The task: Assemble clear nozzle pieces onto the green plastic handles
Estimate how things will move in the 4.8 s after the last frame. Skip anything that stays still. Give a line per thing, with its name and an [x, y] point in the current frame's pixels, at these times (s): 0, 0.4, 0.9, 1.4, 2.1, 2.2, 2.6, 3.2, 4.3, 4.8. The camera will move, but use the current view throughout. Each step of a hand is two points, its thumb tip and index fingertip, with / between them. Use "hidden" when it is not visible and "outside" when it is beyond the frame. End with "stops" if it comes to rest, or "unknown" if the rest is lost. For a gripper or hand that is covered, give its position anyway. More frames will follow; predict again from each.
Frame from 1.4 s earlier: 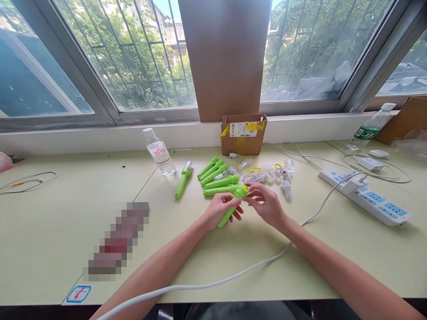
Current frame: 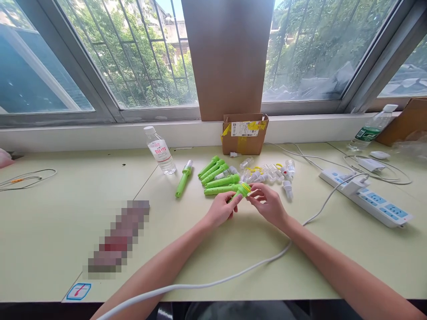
left hand: [243, 195]/[241, 204] [240, 194]/[242, 207] [239, 194]/[242, 204] [241, 196]/[239, 202] [238, 191]/[240, 205] [238, 191]/[240, 205] [246, 204]/[238, 199] [244, 200]/[241, 200] stops

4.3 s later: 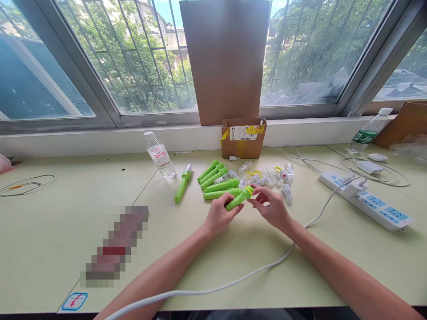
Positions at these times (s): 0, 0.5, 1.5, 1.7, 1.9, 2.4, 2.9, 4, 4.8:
green plastic handle with yellow ring: [239, 199] [237, 199] [239, 198] [239, 198] [238, 198] [236, 202] [238, 198] [236, 201] [232, 207]
left hand: [242, 205]/[236, 206] [242, 203]/[237, 208] [244, 205]/[236, 212] [244, 204]/[235, 213] [243, 202]/[239, 212] [241, 201]/[241, 213] [242, 201]/[238, 203] [243, 203]/[240, 207] [235, 195]/[239, 211]

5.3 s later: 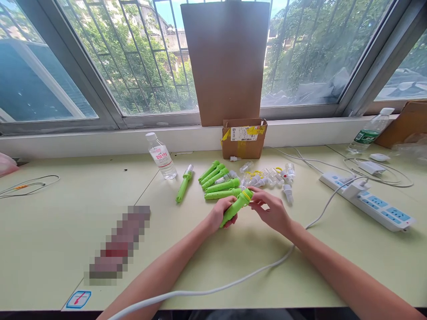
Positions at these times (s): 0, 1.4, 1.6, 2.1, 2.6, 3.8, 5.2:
left hand: [233, 204]/[241, 209] [247, 209]/[242, 204] [247, 206]/[244, 210] [244, 203]/[247, 212] [239, 199]/[246, 211] [239, 197]/[241, 213] [244, 201]/[239, 205]

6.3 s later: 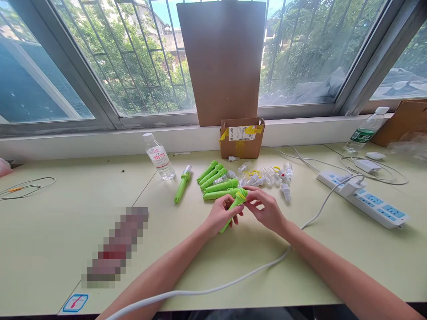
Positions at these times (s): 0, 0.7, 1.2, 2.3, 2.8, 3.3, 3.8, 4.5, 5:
left hand: [246, 205]/[238, 207] [241, 199]/[240, 206] [245, 203]/[240, 206] [246, 205]/[240, 205] [246, 204]/[243, 207] [238, 197]/[245, 207] [243, 203]/[239, 205] [237, 196]/[241, 205] [235, 193]/[240, 204]

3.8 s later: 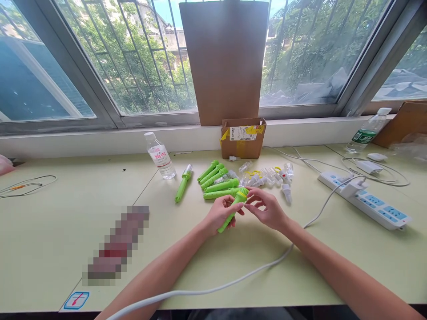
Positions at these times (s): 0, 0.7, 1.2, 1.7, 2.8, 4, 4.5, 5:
left hand: [244, 202]/[240, 205] [237, 195]/[242, 205] stops
right hand: [246, 206]/[245, 197] [247, 205]/[245, 196] [247, 206]/[245, 195] [253, 198]/[250, 194] [251, 197]/[250, 197] [250, 198]/[247, 199] [251, 197]/[248, 199] [250, 199]/[252, 201]

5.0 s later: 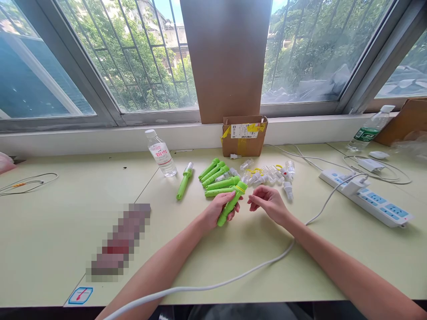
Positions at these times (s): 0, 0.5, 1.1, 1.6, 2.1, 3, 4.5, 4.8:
clear and white nozzle with red dot: [288, 190] [287, 189] [286, 188] [267, 190] [262, 197] [260, 198] [261, 192] [261, 193]
left hand: [236, 191]/[242, 200] [236, 191]/[241, 200] [239, 194]/[240, 201] [242, 203]/[240, 194] stops
right hand: [251, 197]/[253, 199] [266, 181]/[267, 172] [285, 188]/[286, 177] [265, 189]/[260, 188] [260, 195]/[257, 196] [255, 197]/[253, 197] [272, 182]/[270, 173] [272, 182]/[271, 174]

